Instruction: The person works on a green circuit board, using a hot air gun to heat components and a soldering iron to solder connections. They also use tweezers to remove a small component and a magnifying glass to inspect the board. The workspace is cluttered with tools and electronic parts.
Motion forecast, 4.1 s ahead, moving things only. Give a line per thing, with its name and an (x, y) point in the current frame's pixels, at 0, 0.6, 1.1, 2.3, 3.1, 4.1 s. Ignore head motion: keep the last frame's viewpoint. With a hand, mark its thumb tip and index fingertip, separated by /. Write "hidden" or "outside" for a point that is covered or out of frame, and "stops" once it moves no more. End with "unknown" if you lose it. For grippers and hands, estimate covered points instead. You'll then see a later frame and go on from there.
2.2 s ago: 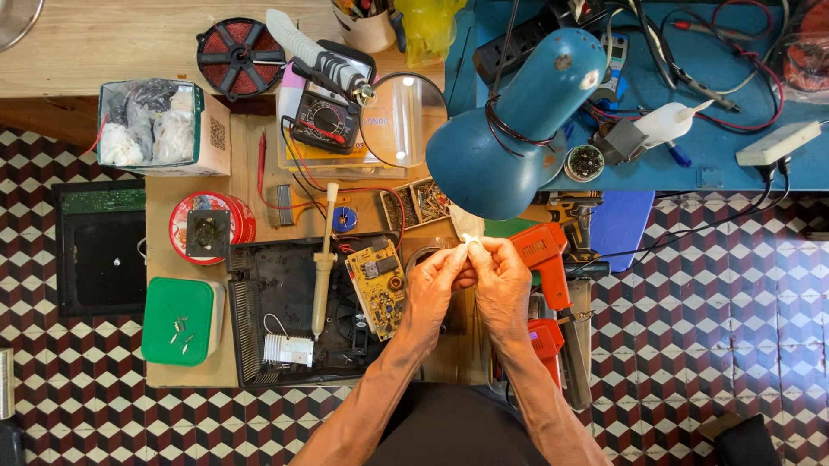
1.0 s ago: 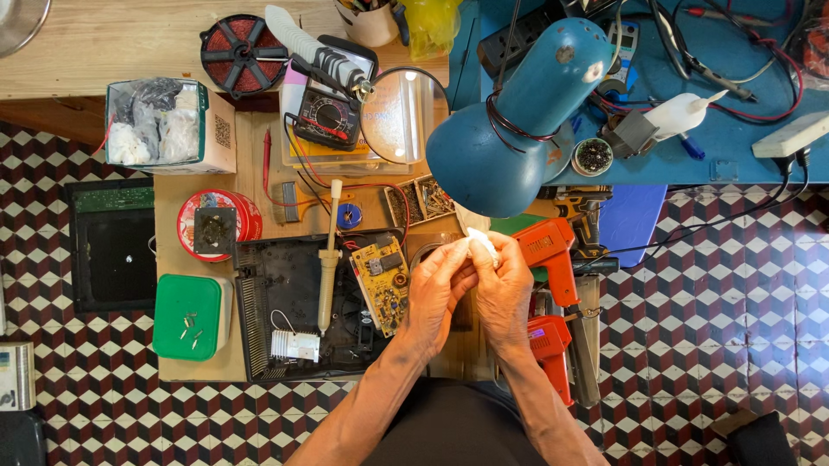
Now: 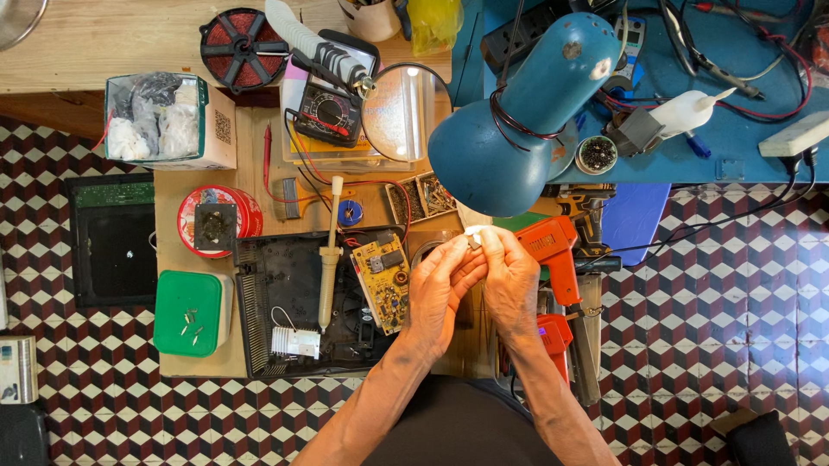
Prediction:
crumpled white tissue: (475, 233) (470, 226) (474, 227) (456, 261) (470, 292) (466, 262)
small dark electronic chip: (473, 242) (464, 238) (467, 237) hidden (412, 290) (398, 264)
left hand: (456, 244)/(472, 236) (450, 242)/(465, 234) (448, 241)/(463, 233) (436, 264)/(451, 262) (394, 295)/(407, 287) (367, 265)/(388, 260)
right hand: (488, 233)/(471, 230) (480, 229)/(463, 226) (491, 227)/(467, 224) (457, 269)/(454, 254) (476, 271)/(475, 266) (477, 268)/(473, 257)

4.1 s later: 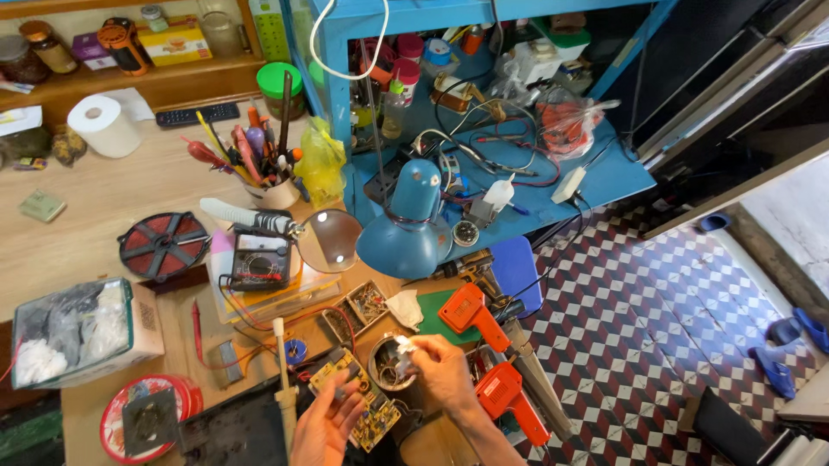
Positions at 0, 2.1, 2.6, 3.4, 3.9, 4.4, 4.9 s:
crumpled white tissue: (404, 346) hidden (375, 271) stops
small dark electronic chip: (351, 374) hidden (324, 322) (381, 302) hidden hidden hidden
black magnifying glass with metal clip arms: hidden outside (436, 52) (486, 276) (405, 309) stops
left hand: (323, 384)/(341, 376) (299, 287)/(307, 284) (307, 331)/(317, 320) (390, 309)/(380, 289) (400, 307)/(396, 286) (408, 299)/(404, 278) (410, 300)/(407, 284)
right hand: (414, 347)/(409, 340) outside (534, 63)/(519, 71) (493, 308)/(472, 315) (425, 342)/(417, 318) stops

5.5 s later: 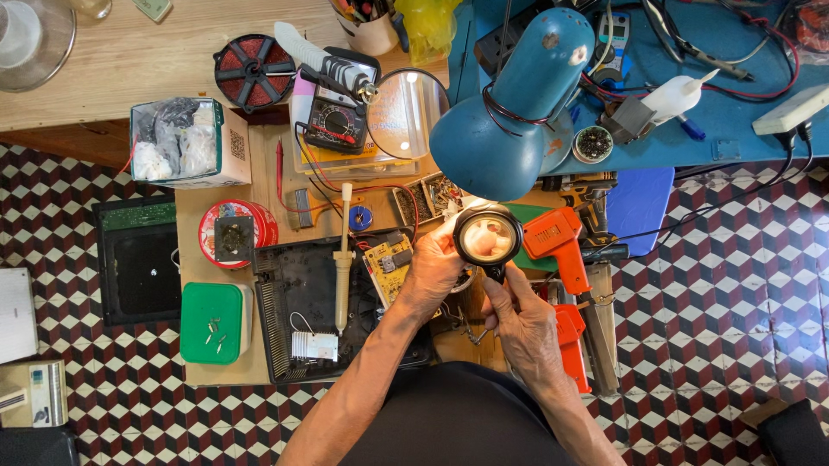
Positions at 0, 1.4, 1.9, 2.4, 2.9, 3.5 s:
right hand: (489, 287)/(486, 264) (486, 288)/(489, 260) (488, 289)/(489, 261) (487, 290)/(487, 266) (486, 290)/(491, 261) (476, 276)/(481, 246)

